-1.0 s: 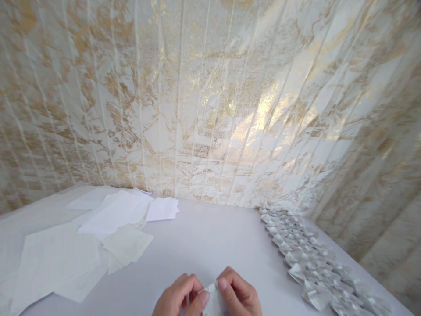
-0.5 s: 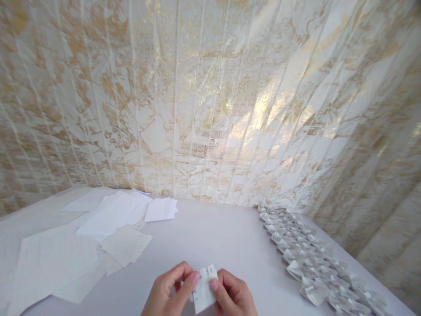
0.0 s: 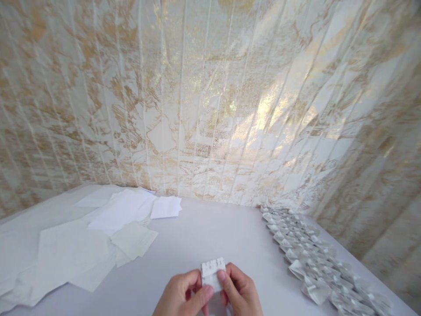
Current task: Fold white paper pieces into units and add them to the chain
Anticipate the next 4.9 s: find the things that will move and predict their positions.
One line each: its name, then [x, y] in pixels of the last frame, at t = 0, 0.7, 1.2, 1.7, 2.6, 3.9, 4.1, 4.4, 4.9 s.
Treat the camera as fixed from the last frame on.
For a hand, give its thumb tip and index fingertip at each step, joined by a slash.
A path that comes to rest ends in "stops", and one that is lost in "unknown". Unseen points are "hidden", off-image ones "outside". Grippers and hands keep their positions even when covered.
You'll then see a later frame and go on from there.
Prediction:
small folded white printed paper: [213, 275] [208, 280] [208, 286] [205, 296] [207, 295] [207, 295] [207, 294] [207, 296] [207, 279]
left hand: [215, 283]/[212, 303] [185, 290]/[206, 278] [201, 286]/[206, 290] [195, 286]/[197, 295] [194, 280]/[199, 286] [193, 281]/[196, 288] [192, 280]/[205, 274] [192, 281]/[208, 275] [199, 277]/[200, 280]
right hand: [221, 270]/[220, 292] [222, 285]/[213, 288] [216, 294]/[209, 286] [216, 292]/[215, 293] [227, 295]/[213, 282] [220, 288]/[217, 290] [226, 291]/[216, 284] [226, 301]/[199, 296] [217, 281]/[214, 274]

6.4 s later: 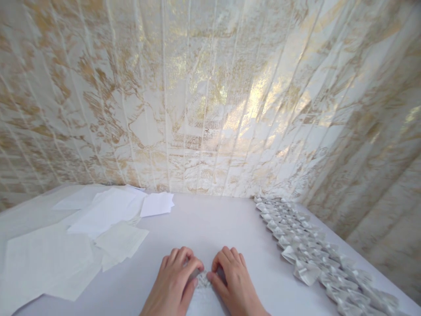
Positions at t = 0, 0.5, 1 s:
left hand: [190, 279]/[203, 276] [190, 279]/[207, 276] [197, 279]/[203, 286]
right hand: [212, 274]/[213, 274] [226, 287]/[212, 274] [216, 293]/[204, 280]

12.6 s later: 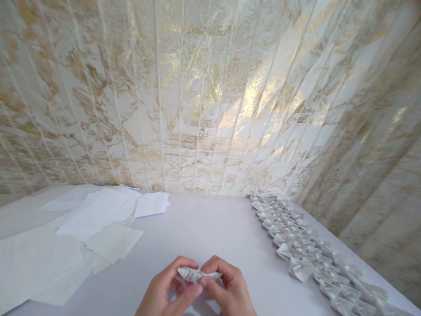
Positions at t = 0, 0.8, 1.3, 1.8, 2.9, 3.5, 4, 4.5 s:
small folded white printed paper: [198, 276] [197, 269] [196, 278] [197, 279] [197, 285] [194, 269] [273, 291] [307, 285]
left hand: [200, 278]/[197, 274] [193, 270]/[198, 274] [182, 272]/[184, 278] [179, 278]/[180, 285] [181, 291]/[191, 285] [179, 290]/[188, 273] [182, 289]/[190, 270] [187, 290]/[191, 270]
right hand: [200, 277]/[202, 284] [212, 257]/[208, 256] [209, 264]/[206, 262] [210, 282]/[203, 267] [212, 288]/[199, 271] [205, 260]/[192, 258] [274, 287]/[273, 296] [318, 283]/[308, 286]

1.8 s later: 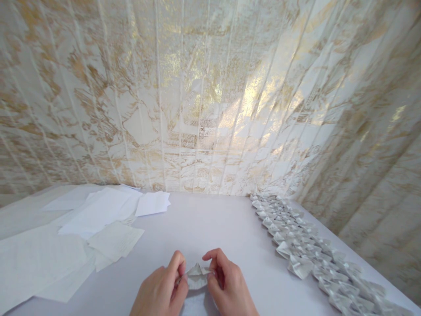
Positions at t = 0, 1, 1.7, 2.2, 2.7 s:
small folded white printed paper: [197, 276] [198, 282] [195, 267] [272, 288] [306, 282]
left hand: [180, 275]/[181, 282] [182, 288]/[192, 282] [180, 287]/[188, 270] [183, 286]/[191, 267] [188, 287]/[192, 267]
right hand: [211, 279]/[203, 265] [212, 285]/[199, 269] [206, 257]/[192, 256] [274, 284]/[272, 292] [317, 280]/[308, 283]

